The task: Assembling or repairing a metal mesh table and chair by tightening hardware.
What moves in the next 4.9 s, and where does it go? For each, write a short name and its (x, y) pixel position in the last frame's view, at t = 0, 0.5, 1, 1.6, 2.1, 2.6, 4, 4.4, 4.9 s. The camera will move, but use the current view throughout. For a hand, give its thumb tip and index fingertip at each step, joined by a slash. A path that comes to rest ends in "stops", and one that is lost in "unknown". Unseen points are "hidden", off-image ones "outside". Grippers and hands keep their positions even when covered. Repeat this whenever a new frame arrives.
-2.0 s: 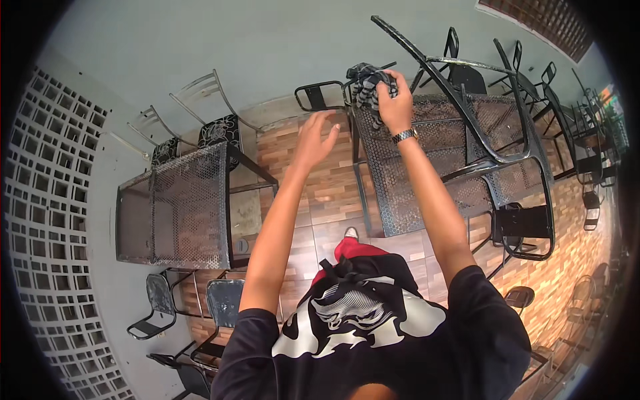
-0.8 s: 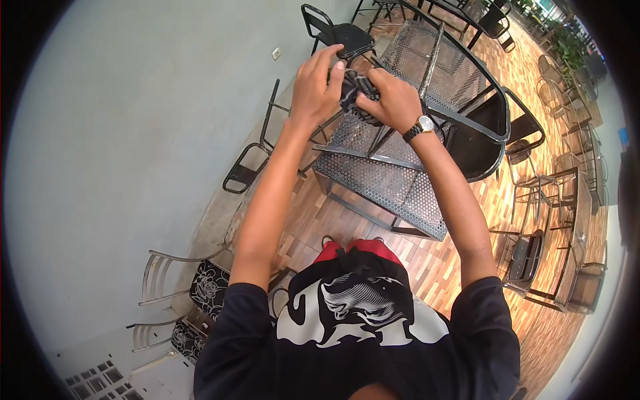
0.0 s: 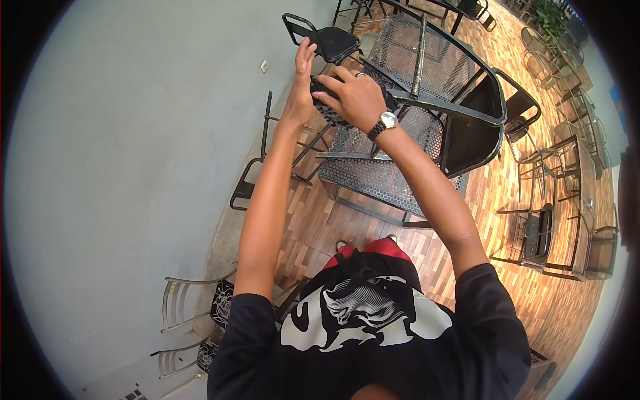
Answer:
dark grey striped cloth: (332, 102) (350, 105) (348, 106) (339, 109) (356, 103) (346, 88) (422, 105) (423, 112) (412, 111)
left hand: (296, 63)/(306, 39) (305, 58)/(315, 40) (331, 69)/(315, 43) (333, 74)/(322, 47) (329, 74)/(329, 65) (327, 70)/(324, 62) (383, 76)/(375, 71) (379, 78)/(374, 77) (376, 79)/(372, 79)
right hand: (319, 95)/(322, 81) (333, 90)/(348, 83) (335, 94)/(342, 81) (325, 90)/(325, 80) (353, 77)/(362, 78) (347, 94)/(350, 83) (425, 94)/(434, 90) (397, 105)/(403, 89) (409, 105)/(410, 92)

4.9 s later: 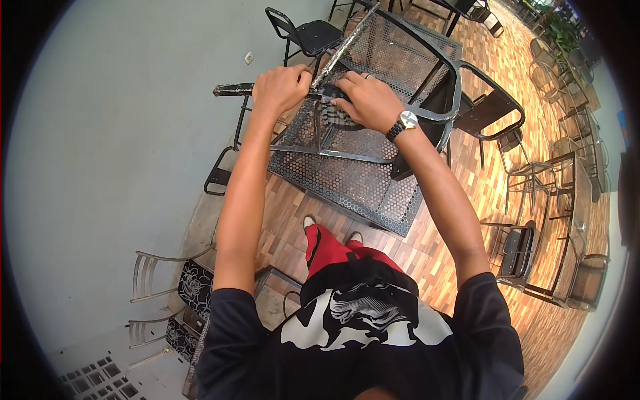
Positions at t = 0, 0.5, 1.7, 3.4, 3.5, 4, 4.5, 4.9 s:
dark grey striped cloth: (340, 106) (342, 104) (327, 103) (390, 115) (378, 112) (386, 114) (386, 114) (402, 120)
left hand: (304, 73)/(307, 73) (302, 74)/(299, 76) (306, 82)/(308, 82) (350, 89)/(348, 87) (349, 90)/(345, 90) (345, 91)/(344, 90) (350, 90)/(349, 87) (358, 97)/(359, 87)
right hand: (334, 100)/(341, 86) (339, 100)/(344, 89) (329, 98)/(328, 83) (391, 106)/(394, 94) (381, 102)/(384, 92) (387, 110)/(383, 96) (387, 110)/(384, 96) (409, 116)/(405, 100)

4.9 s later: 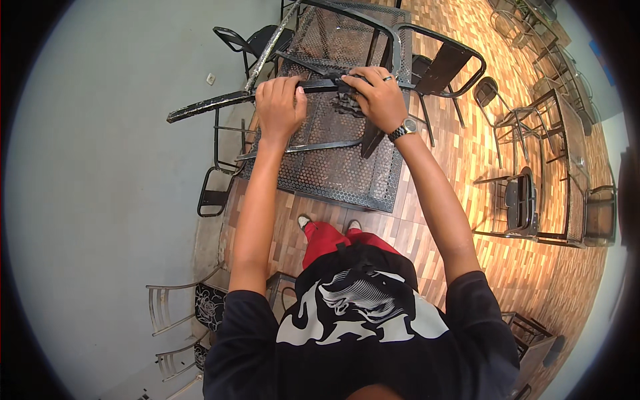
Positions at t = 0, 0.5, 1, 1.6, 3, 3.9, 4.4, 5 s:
dark grey striped cloth: (349, 97) (345, 99) (368, 101) (325, 102) (383, 106) (385, 125) (378, 115) (382, 136)
left hand: (299, 89)/(298, 79) (310, 88)/(301, 80) (310, 88)/(301, 79) (306, 87)/(299, 79) (372, 91)/(379, 75) stops
right hand: (356, 92)/(346, 78) (344, 91)/(337, 76) (375, 91)/(363, 76) (323, 88)/(311, 75) (388, 99)/(397, 88) (381, 125)/(396, 105) (386, 98)/(400, 85) (377, 136)/(388, 116)

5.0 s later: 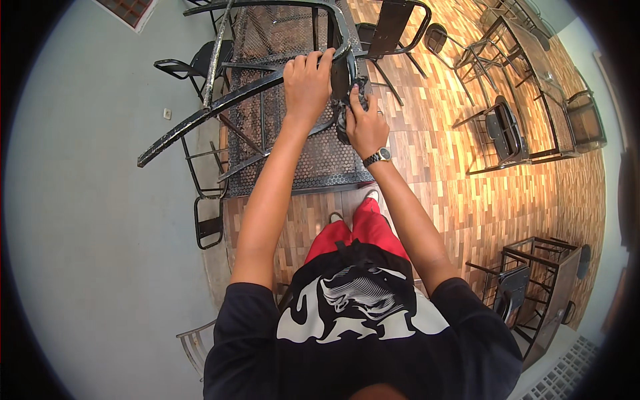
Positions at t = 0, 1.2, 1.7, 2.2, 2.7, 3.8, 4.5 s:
dark grey striped cloth: (353, 108) (342, 66) (348, 68) (344, 75) (344, 49) (344, 62) (292, 90)
left hand: (326, 68)/(331, 50) (329, 73)/(326, 49) (331, 81)/(327, 51) (330, 73)/(322, 54) (321, 60)/(315, 65) (316, 62)/(310, 67) (200, 119)/(191, 108)
right hand: (348, 111)/(352, 87) (342, 47)/(350, 42) (343, 75)/(353, 61) (328, 44)/(337, 39) (328, 17)/(335, 10) (320, 36)/(326, 28) (265, 69)/(274, 63)

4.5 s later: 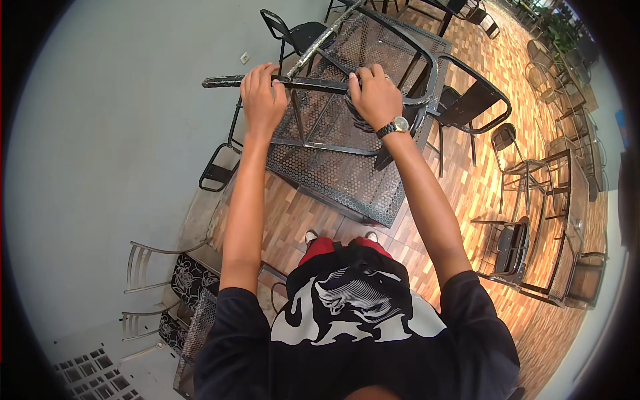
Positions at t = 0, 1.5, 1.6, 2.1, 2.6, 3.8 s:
dark grey striped cloth: (362, 107) (311, 96) (314, 103) (315, 110) (332, 82) (349, 118)
left hand: (276, 82)/(276, 68) (295, 97)/(298, 78) (297, 106)/(300, 87) (302, 107)/(297, 91) (278, 107)/(292, 95) (361, 84)/(371, 76)
right hand: (352, 76)/(361, 77) (300, 81)/(311, 68) (306, 91)/(315, 76) (307, 81)/(319, 71) (333, 39)/(347, 36) (352, 94)/(375, 86)

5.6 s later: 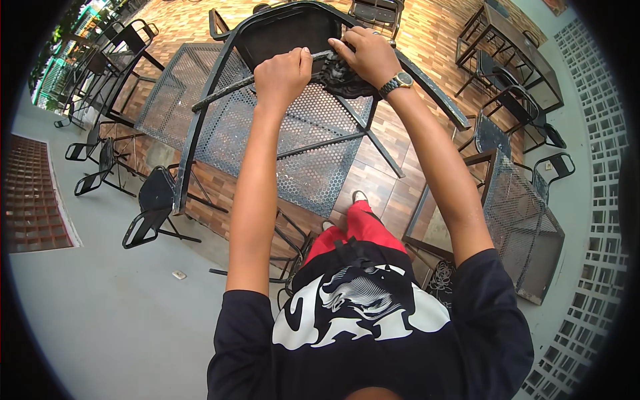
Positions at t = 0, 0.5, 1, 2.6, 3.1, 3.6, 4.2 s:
dark grey striped cloth: (343, 72) (349, 72) (337, 72) (326, 78) (298, 91) (270, 95) (284, 93)
left hand: (307, 51)/(300, 63) (308, 53)/(300, 60) (282, 71)/(272, 66) (282, 73)/(273, 64) (254, 100)/(244, 74) (253, 103)/(242, 77) (257, 94)/(245, 76)
right hand: (331, 43)/(346, 46) (335, 34)/(347, 42) (325, 40)/(336, 46) (311, 44)/(323, 49) (278, 49)/(293, 59) (253, 69)/(267, 71) (265, 59)/(278, 64)

